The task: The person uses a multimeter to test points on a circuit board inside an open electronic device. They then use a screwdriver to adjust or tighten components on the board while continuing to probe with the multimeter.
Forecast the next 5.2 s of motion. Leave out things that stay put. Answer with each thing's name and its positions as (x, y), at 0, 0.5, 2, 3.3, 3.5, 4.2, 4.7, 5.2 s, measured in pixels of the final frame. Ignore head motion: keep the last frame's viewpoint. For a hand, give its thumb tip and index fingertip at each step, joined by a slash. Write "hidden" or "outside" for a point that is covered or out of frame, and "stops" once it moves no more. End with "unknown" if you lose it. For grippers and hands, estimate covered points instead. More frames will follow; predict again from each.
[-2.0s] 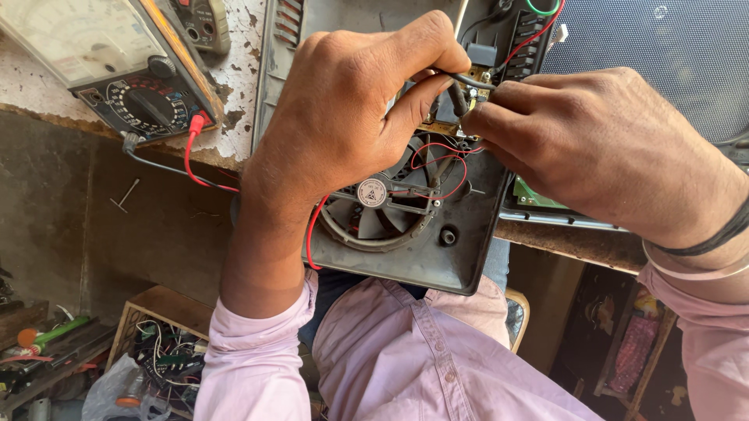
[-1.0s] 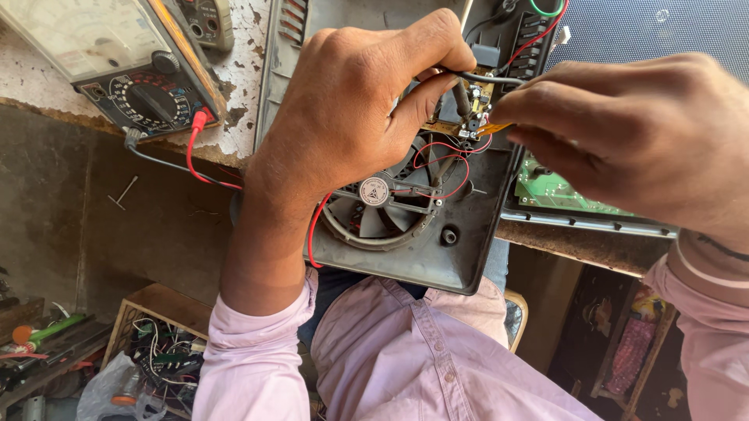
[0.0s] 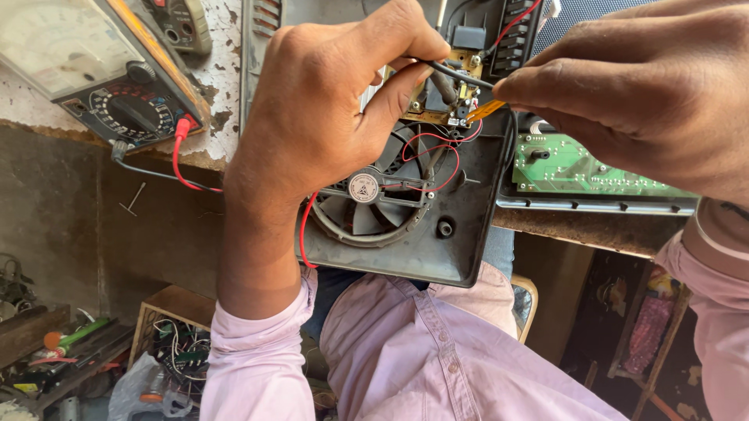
right hand: (524, 113)/(502, 93) (522, 118)/(516, 100) (526, 109)/(510, 93) (497, 132)/(501, 112) (499, 132)/(500, 107) (498, 129)/(504, 111) stops

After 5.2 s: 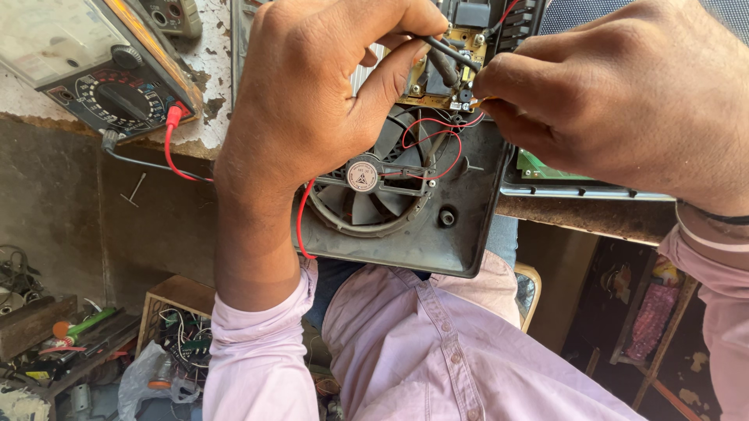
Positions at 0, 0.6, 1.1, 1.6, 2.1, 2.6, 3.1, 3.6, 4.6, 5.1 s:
orange-handled screwdriver: (476, 104) hidden hidden (454, 88) (455, 87) (455, 92) (440, 89) hidden hidden hidden
right hand: (492, 112)/(500, 95) (487, 108)/(497, 94) (485, 104)/(494, 86) (488, 120)/(472, 91) (488, 118)/(474, 91) (494, 123)/(473, 99) (481, 117)/(456, 94) (475, 109)/(453, 91) (493, 115)/(469, 96) (499, 115)/(457, 89)

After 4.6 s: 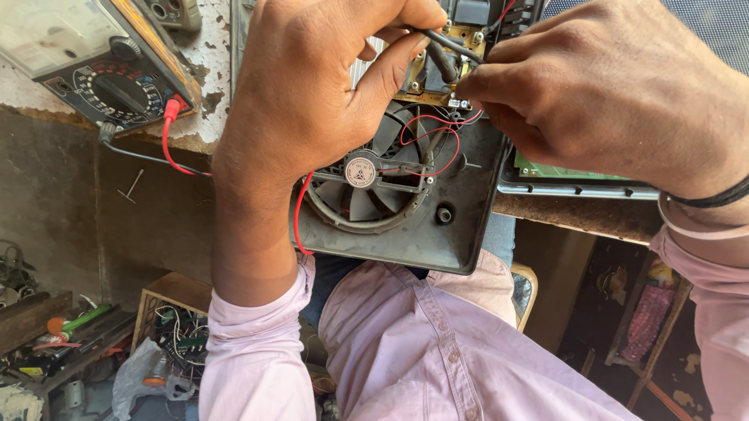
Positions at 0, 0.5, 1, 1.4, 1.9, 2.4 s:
right hand: (496, 114)/(472, 95) (501, 114)/(461, 87) (485, 109)/(460, 93) (481, 105)/(458, 92) (490, 108)/(465, 94) (505, 125)/(465, 102)

